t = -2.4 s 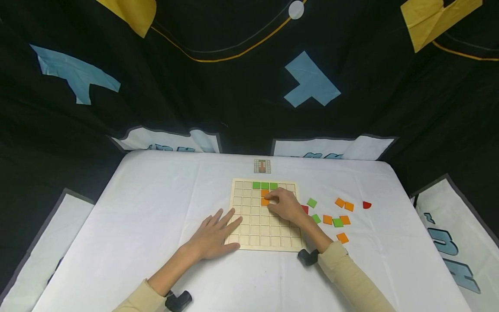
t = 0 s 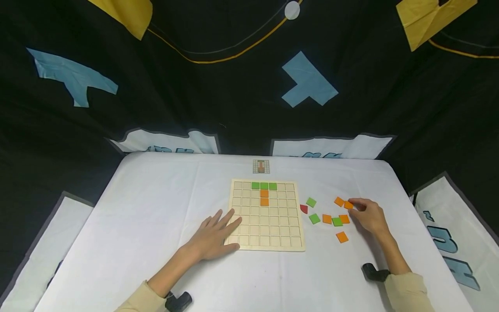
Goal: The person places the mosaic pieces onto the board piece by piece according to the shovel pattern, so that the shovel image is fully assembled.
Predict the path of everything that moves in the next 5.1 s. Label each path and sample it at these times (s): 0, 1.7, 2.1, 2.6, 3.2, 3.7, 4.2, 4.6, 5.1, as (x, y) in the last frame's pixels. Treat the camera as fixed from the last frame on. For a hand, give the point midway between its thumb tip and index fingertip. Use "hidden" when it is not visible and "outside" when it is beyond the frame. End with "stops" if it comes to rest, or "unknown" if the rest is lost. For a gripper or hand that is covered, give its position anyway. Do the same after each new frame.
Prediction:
orange square tile: (349, 205) (287, 202) (272, 205) (266, 211) stops
right hand: (343, 205) (281, 202) (266, 206) (261, 210) (259, 210) (259, 211) (259, 210) (262, 209) (297, 198)

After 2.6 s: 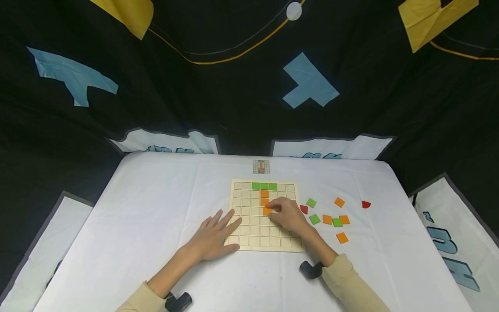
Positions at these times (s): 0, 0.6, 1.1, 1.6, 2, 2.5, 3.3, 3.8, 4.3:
right hand: (261, 211) (259, 210) (259, 211) (259, 210) (263, 209) (297, 199) (333, 203) stops

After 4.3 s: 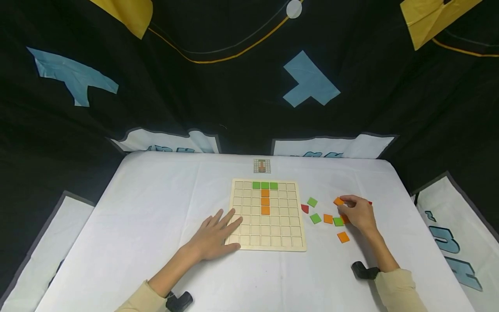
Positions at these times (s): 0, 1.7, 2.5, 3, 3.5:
orange square tile: (338, 202) (270, 220) (265, 220) stops
right hand: (332, 202) (265, 219) (261, 219) (260, 219) (270, 213)

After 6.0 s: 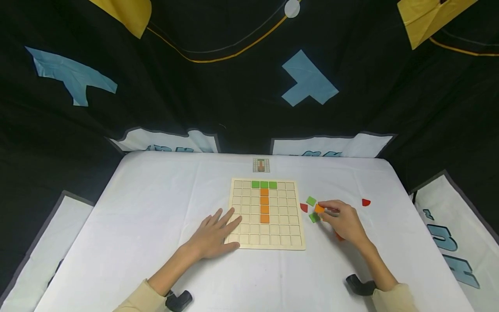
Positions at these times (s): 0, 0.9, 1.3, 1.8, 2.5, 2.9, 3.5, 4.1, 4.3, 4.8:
orange square tile: (319, 209) (279, 219) (276, 219) stops
orange square tile: (327, 217) (327, 217) (327, 217) (327, 217) (327, 217) (327, 217) (327, 216) (316, 212) (305, 211) (273, 216)
right hand: (312, 209) (271, 218) (269, 219) (267, 219) (294, 211) (319, 215) (320, 216) (309, 212) (298, 211) (266, 215)

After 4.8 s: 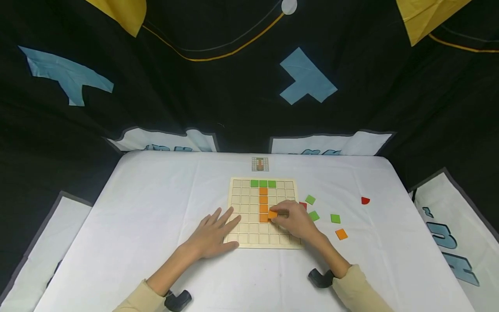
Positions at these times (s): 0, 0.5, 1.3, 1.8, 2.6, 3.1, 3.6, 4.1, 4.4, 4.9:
orange square tile: (272, 215) (257, 218) stops
orange square tile: (342, 234) (342, 234) (342, 234) (342, 234) (342, 234) (341, 234) (341, 234) (339, 235) (337, 233) (311, 226)
right hand: (265, 214) (250, 217) (246, 217) (246, 216) (285, 206) (317, 215) (333, 233) (331, 234) (329, 233) (305, 226)

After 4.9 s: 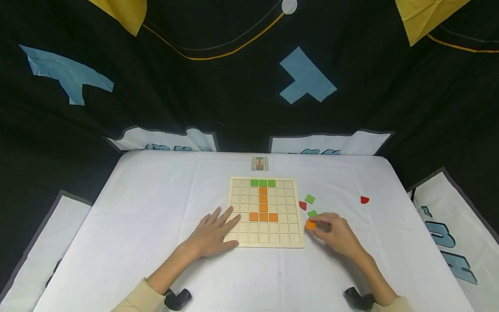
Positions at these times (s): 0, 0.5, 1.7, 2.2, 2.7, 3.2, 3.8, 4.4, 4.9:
orange square tile: (310, 225) (278, 225) (264, 226) stops
green square tile: (313, 213) (313, 213) (313, 213) (313, 213) (313, 213) (313, 213) (314, 216) (310, 219) (285, 223)
right hand: (304, 225) (271, 225) (257, 227) (256, 227) (262, 223) (301, 216) (309, 217) (304, 219) (279, 222)

